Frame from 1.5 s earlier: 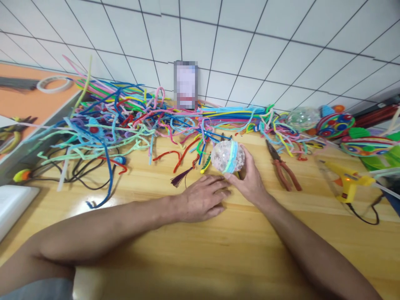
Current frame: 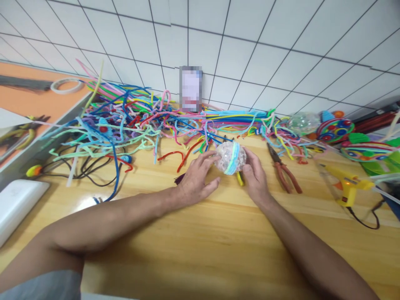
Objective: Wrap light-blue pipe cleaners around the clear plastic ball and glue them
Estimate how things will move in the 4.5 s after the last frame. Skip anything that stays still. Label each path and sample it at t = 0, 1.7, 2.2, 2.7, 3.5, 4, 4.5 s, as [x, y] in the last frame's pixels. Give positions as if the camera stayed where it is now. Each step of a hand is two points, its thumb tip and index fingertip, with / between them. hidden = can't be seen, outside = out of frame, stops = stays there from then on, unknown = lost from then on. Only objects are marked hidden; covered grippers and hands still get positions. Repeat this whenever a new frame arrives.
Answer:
light-blue pipe cleaner: hidden hidden hidden hidden [152, 56] [180, 89] [173, 99]
left hand: [217, 177]/[222, 158] [250, 189]/[244, 195] [180, 137]/[177, 132] [177, 137]/[179, 134] [147, 70]/[148, 82] [174, 98]/[173, 104] unknown
right hand: [244, 165]/[243, 148] [253, 156]/[247, 148] [253, 156]/[247, 149] [251, 156]/[246, 149] [251, 156]/[247, 150] [262, 136]/[264, 121] [174, 80]/[192, 102]

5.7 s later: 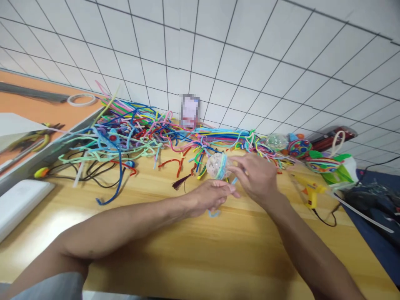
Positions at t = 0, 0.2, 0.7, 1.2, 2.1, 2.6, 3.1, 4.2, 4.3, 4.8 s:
left hand: [243, 184]/[238, 197] [240, 180]/[239, 192] [235, 182]/[234, 193] [235, 185]/[234, 197] [238, 182]/[235, 193] [237, 184]/[236, 189] [234, 183]/[236, 189] [236, 183]/[234, 194] [234, 179]/[234, 191] [236, 185]/[235, 193]
right hand: [232, 167]/[232, 165] [267, 177]/[257, 182] [234, 160]/[234, 171] [241, 160]/[242, 169] [240, 163]/[233, 173] [240, 162]/[234, 172] [237, 167]/[230, 175] [234, 167]/[238, 181] [235, 167]/[234, 180] [237, 165]/[234, 175]

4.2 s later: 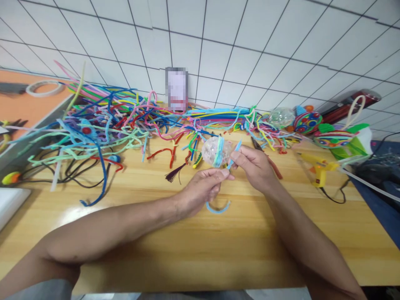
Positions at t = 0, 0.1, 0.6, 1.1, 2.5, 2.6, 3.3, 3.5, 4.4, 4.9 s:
light-blue pipe cleaner: [226, 171] [226, 170] [226, 172] [227, 167] [238, 157] [241, 153] [244, 148] [243, 146] [254, 134] [265, 130]
right hand: [231, 151]/[236, 167] [231, 151]/[232, 166] [234, 149]/[232, 161] [227, 154]/[238, 169] [236, 144]/[235, 156] [235, 144]/[235, 157] [230, 155]/[228, 168] [229, 155]/[230, 169] [225, 153]/[227, 165] [234, 145]/[234, 159]

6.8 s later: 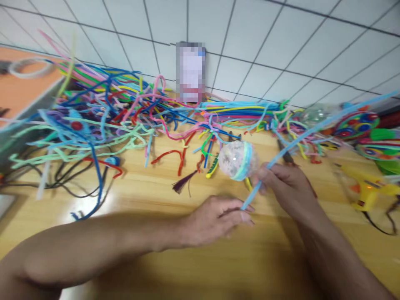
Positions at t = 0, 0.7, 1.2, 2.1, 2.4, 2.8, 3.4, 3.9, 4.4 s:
light-blue pipe cleaner: [304, 136] [285, 149] [262, 157] [260, 169] [270, 168] [277, 166] [285, 160] [285, 160] [291, 159]
left hand: [253, 218]/[255, 221] [260, 214]/[257, 224] [263, 217]/[245, 237] [256, 206]/[236, 214] [259, 213]/[253, 223] [258, 215]/[258, 223] [266, 231]/[255, 226] [265, 238]/[248, 234] [267, 244]/[249, 240]
right hand: [257, 170]/[259, 189] [253, 176]/[250, 192] [242, 195]/[247, 210] [246, 190]/[252, 203] [257, 182]/[257, 191] [271, 174]/[268, 186] [280, 169]/[268, 176] [281, 167]/[274, 181] [286, 153]/[283, 164]

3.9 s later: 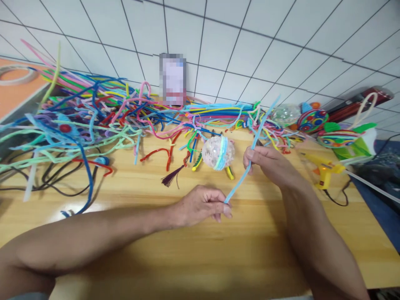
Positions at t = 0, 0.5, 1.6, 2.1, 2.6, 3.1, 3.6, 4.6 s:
light-blue pipe cleaner: [254, 148] [258, 147] [241, 171] [261, 173] [244, 187] stops
left hand: [238, 210]/[228, 213] [239, 214]/[229, 217] [236, 211]/[230, 222] [224, 181]/[222, 155] [223, 168]/[223, 135] [222, 179]/[219, 147] [223, 180]/[219, 143] [223, 176]/[216, 141]
right hand: [245, 152]/[246, 166] [251, 142]/[252, 152] [238, 148]/[243, 156] [255, 142]/[255, 143] [250, 144]/[248, 141] [272, 150]/[271, 148] [266, 160]/[264, 157] [229, 176]/[230, 163]

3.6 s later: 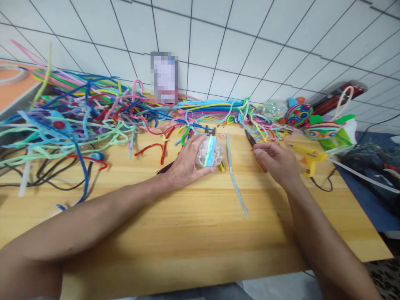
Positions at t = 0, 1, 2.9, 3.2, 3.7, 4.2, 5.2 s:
yellow hot glue gun: [311, 157] hidden [318, 151] [317, 144] [256, 148] [252, 152] [245, 160]
right hand: [254, 150]/[253, 148] [220, 167]/[221, 155] [304, 154]/[303, 159] [295, 153]/[292, 157] [246, 160]/[246, 156] unknown

